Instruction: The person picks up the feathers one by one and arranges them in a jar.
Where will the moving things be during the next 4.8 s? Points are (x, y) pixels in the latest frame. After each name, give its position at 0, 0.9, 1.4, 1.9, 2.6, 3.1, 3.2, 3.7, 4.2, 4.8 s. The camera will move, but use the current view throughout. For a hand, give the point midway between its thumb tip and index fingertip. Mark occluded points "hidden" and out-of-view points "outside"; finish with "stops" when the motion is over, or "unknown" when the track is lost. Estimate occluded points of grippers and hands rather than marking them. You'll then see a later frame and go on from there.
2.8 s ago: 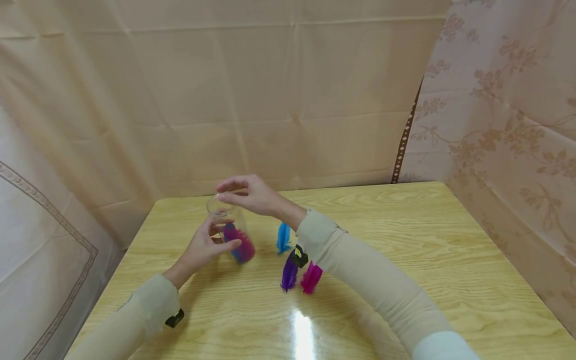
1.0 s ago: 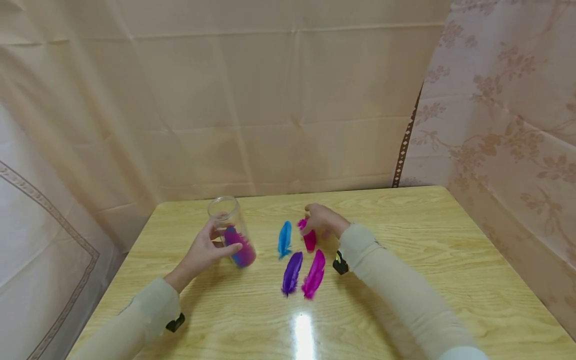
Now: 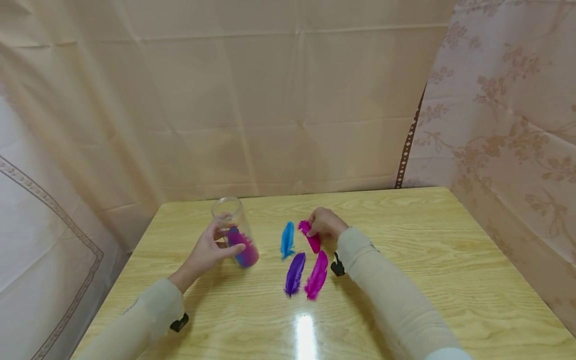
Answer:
magenta feather: (311, 237) (314, 234) (316, 233) (316, 231) (313, 230) (307, 228) (307, 227) (302, 222) (287, 212) (275, 215)
right hand: (311, 231) (312, 232) (311, 230) (313, 228) (310, 227) (303, 224) (302, 223) (297, 219) (285, 208) (273, 211)

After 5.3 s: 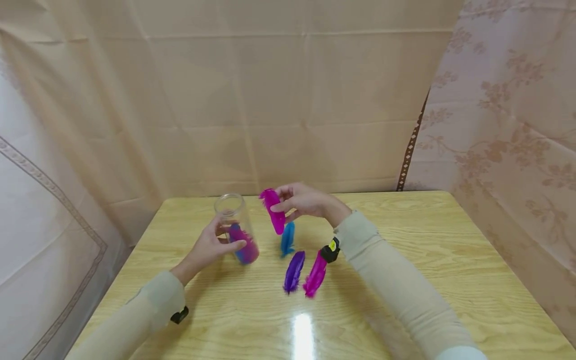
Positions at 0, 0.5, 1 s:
magenta feather: (275, 210) (268, 205) (258, 202)
right hand: (271, 207) (266, 202) (254, 198)

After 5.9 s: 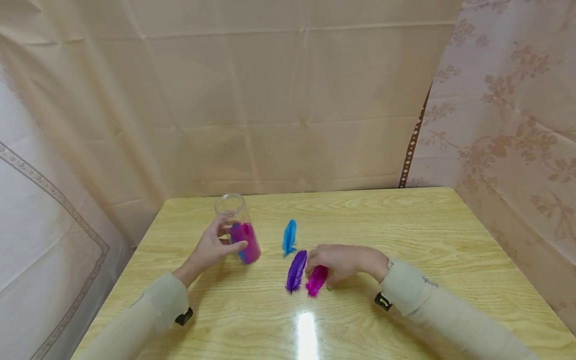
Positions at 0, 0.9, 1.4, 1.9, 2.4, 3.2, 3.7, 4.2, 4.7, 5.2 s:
magenta feather: (319, 275) (321, 283) (327, 285) (323, 284) (320, 278) (285, 252) (276, 234) (268, 226) (260, 226) (247, 209)
right hand: (319, 281) (325, 286) (325, 287) (319, 285) (313, 279) (284, 254) (273, 241) (264, 232) (256, 225) (246, 211)

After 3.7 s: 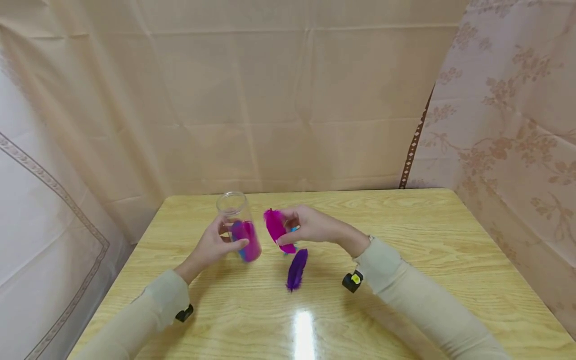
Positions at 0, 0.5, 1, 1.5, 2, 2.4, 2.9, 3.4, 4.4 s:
magenta feather: (279, 231) (272, 223) (264, 222) (251, 205) (239, 196) (236, 191) (230, 187) (229, 187) (232, 198)
right hand: (276, 238) (267, 229) (260, 222) (250, 207) (242, 197) (238, 193) (231, 185) (226, 186) (231, 197)

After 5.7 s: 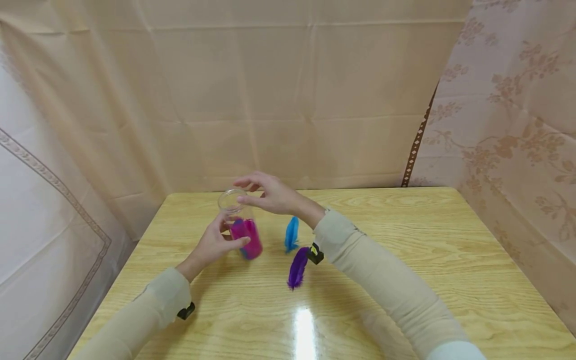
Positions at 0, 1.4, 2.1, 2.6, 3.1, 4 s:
right hand: (237, 192) (288, 217) (289, 230) (290, 230) (290, 234) (291, 236)

